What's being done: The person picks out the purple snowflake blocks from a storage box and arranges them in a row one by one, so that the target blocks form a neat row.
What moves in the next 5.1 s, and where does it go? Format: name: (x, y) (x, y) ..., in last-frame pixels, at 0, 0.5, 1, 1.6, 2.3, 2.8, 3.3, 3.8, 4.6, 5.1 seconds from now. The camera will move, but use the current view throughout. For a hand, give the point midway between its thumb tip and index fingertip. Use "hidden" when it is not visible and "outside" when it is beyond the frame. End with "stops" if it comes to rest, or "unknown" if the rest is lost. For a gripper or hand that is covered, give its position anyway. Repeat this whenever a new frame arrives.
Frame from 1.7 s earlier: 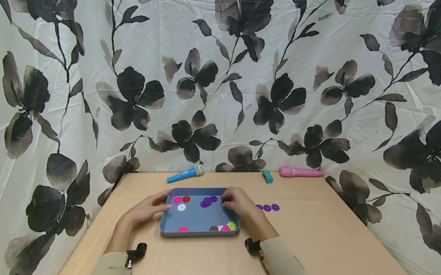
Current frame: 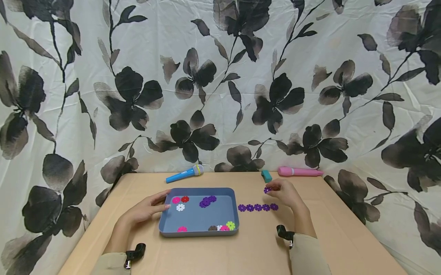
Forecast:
purple snowflake block: (267, 190) (278, 197) (283, 204) stops
right hand: (266, 191) (279, 198) (283, 205) (281, 208) (262, 185) (238, 189) (222, 194) (211, 197) (203, 204) (204, 209)

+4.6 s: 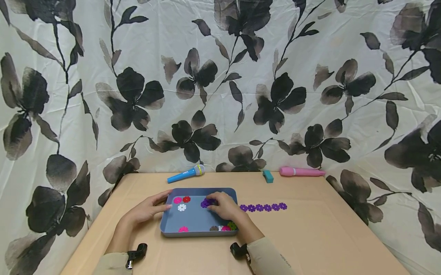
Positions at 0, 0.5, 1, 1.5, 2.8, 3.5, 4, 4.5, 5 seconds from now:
purple snowflake block: (208, 203) (209, 205) (208, 207) (207, 209) (240, 192) (269, 184) (279, 188) (286, 194) (290, 201)
right hand: (205, 205) (206, 209) (207, 211) (207, 211) (241, 193) (271, 184) (281, 188) (288, 195) (291, 203)

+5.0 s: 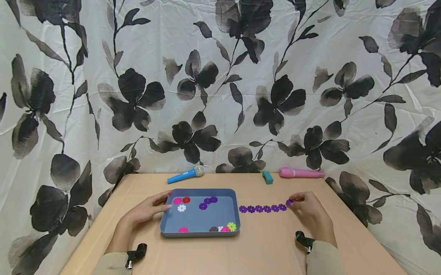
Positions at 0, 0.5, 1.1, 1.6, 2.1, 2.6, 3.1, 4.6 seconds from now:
right hand: (291, 204) (291, 207) (283, 181) (254, 180) (228, 190) (218, 194) (213, 196) (214, 206)

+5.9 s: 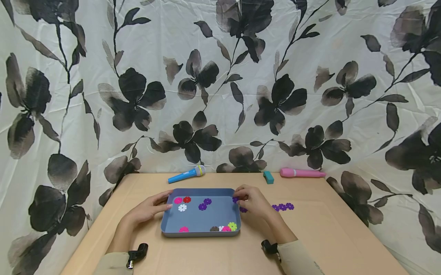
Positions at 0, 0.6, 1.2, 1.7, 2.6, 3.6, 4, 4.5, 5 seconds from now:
purple snowflake block: (236, 199) (260, 187) (283, 184) (292, 190) (299, 205) stops
right hand: (234, 201) (259, 189) (283, 185) (294, 191) (299, 206) (289, 187) (271, 180) (251, 185) (230, 193)

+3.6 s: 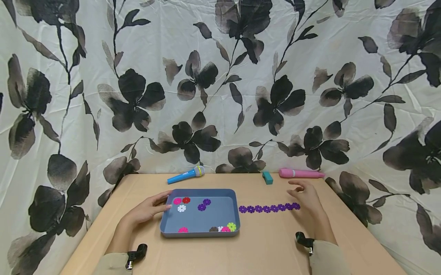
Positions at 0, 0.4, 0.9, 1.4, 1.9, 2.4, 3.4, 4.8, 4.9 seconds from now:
purple snowflake block: (201, 207) (201, 207) (201, 207) (201, 207) (201, 207) (201, 207) (205, 212) (219, 196) (221, 194)
right hand: (288, 187) (270, 180) (250, 185) (229, 193) (216, 195) (203, 200) (201, 214) (215, 198) (218, 197)

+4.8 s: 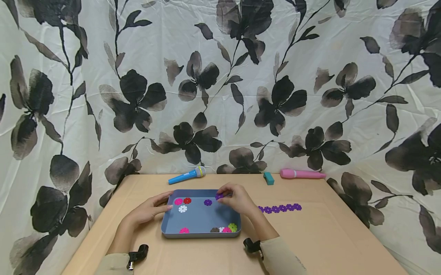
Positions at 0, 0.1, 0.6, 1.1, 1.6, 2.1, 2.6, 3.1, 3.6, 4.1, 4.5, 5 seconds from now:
purple snowflake block: (220, 196) (222, 195) (236, 195) (250, 187) (266, 185) (285, 185) (296, 191) (304, 200) (306, 204) stops
right hand: (216, 199) (219, 197) (233, 196) (248, 189) (265, 186) (286, 186) (296, 192) (304, 202) (307, 206) (306, 202) (290, 187) (272, 185)

